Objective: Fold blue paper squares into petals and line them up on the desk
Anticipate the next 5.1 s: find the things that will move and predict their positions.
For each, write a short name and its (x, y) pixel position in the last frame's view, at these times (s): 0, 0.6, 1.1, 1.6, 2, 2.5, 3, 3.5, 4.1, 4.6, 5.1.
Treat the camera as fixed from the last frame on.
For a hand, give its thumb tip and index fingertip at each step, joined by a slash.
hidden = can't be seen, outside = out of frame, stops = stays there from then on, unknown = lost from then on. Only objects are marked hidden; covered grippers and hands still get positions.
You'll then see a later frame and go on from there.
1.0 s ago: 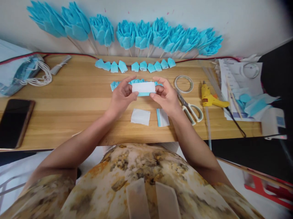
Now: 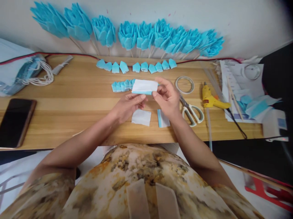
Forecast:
blue and white paper square: (145, 88) (141, 87) (142, 88) (146, 85) (144, 89) (148, 100) (140, 89) (143, 89) (142, 88) (143, 88) (144, 90)
left hand: (148, 96)/(146, 98) (142, 90)/(138, 94) (143, 90)/(138, 98) (145, 91)/(142, 98) (143, 94)/(137, 103) (145, 101)/(138, 108) (142, 92)/(136, 100) (143, 93)/(136, 102) (144, 95)/(135, 105) (145, 95)/(137, 106) (141, 94)/(135, 104)
right hand: (152, 92)/(154, 79) (154, 90)/(152, 79) (146, 98)/(145, 83) (146, 97)/(147, 81) (149, 97)/(147, 80) (152, 90)/(149, 74) (147, 101)/(141, 92) (148, 98)/(143, 99) (149, 93)/(148, 93) (150, 91)/(151, 91) (148, 95)/(146, 83)

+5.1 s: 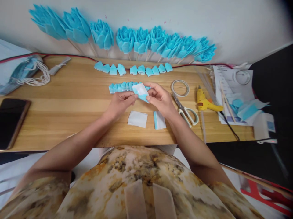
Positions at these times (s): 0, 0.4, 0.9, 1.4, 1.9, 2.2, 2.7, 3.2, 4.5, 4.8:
blue and white paper square: (141, 92) (141, 92) (142, 95) (143, 94) (143, 103) (143, 102) (143, 103) (141, 101) (142, 99) (137, 92)
left hand: (137, 96)/(131, 106) (141, 96)/(132, 105) (141, 98)/(134, 104) (140, 97)/(136, 104) (141, 101)/(137, 108) (141, 99)/(136, 107) (143, 97)/(136, 107) (140, 96)/(134, 104) (140, 97)/(135, 103) (136, 90)/(132, 98)
right hand: (144, 97)/(143, 85) (143, 99)/(141, 85) (142, 100)/(139, 87) (143, 99)/(139, 86) (145, 99)/(144, 99) (146, 100)/(143, 100) (146, 100)/(143, 101) (149, 92)/(143, 92) (143, 99)/(146, 101) (145, 99)/(140, 90)

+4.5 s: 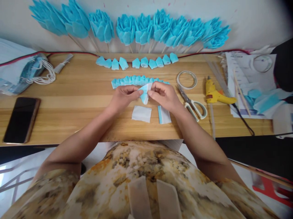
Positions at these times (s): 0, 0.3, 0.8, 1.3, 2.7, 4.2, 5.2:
blue and white paper square: (145, 92) (140, 86) (141, 85) (142, 84) (142, 90) (144, 93) (145, 95)
left hand: (143, 91)/(138, 98) (139, 84)/(134, 92) (140, 85)/(136, 94) (142, 86)/(137, 95) (144, 94)/(138, 98) (145, 96)/(138, 101) (144, 98)/(139, 102)
right hand: (146, 93)/(150, 95) (148, 93)/(143, 84) (145, 93)/(143, 93) (145, 92)/(147, 92) (143, 96)/(139, 90) (145, 93)/(143, 88) (144, 95)/(148, 97)

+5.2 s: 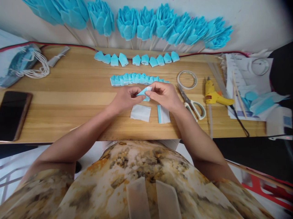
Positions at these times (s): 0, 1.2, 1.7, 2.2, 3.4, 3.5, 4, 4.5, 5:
left hand: (144, 97)/(139, 100) (144, 94)/(139, 97) (144, 92)/(139, 94) (145, 96)/(138, 99) (144, 91)/(140, 93) (143, 89)/(140, 92) (143, 86)/(140, 91) (144, 92)/(141, 93) (144, 91)/(141, 93)
right hand: (144, 93)/(148, 95) (147, 91)/(144, 93) (148, 90)/(141, 91) (143, 93)/(143, 91) (147, 90)/(139, 92) (147, 89)/(139, 92) (149, 88)/(141, 91) (149, 89)/(143, 88) (147, 90)/(144, 79)

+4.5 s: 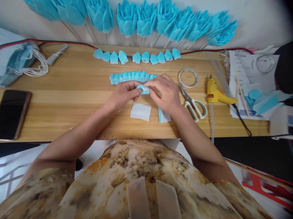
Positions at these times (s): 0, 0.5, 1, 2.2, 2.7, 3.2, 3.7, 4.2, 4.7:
blue and white paper square: (143, 89) (143, 88) (144, 89) (144, 92) (143, 89) (144, 96) (145, 77) (144, 81) (146, 84)
left hand: (144, 91)/(141, 92) (144, 89)/(141, 91) (145, 82)/(140, 91) (143, 89)/(140, 94) (145, 88)/(141, 91) (144, 95)/(141, 98) (147, 90)/(143, 87) (145, 88)/(139, 91) (145, 90)/(141, 92)
right hand: (150, 88)/(143, 86) (147, 89)/(144, 77) (147, 90)/(144, 78) (146, 93)/(140, 82) (146, 90)/(141, 80) (149, 95)/(138, 84) (148, 79)/(148, 62) (147, 83)/(145, 70) (147, 83)/(145, 71)

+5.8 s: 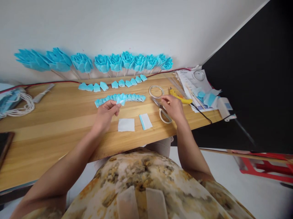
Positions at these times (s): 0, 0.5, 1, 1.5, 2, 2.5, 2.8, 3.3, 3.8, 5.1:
right hand: (163, 100)/(159, 98) (156, 100)/(153, 98) (159, 101)/(155, 99) (159, 105)/(157, 103) (158, 104)/(157, 105) (162, 101)/(161, 103) (149, 102)/(144, 102) (133, 102)/(128, 103) (131, 102)/(127, 103) (130, 105)/(125, 105)

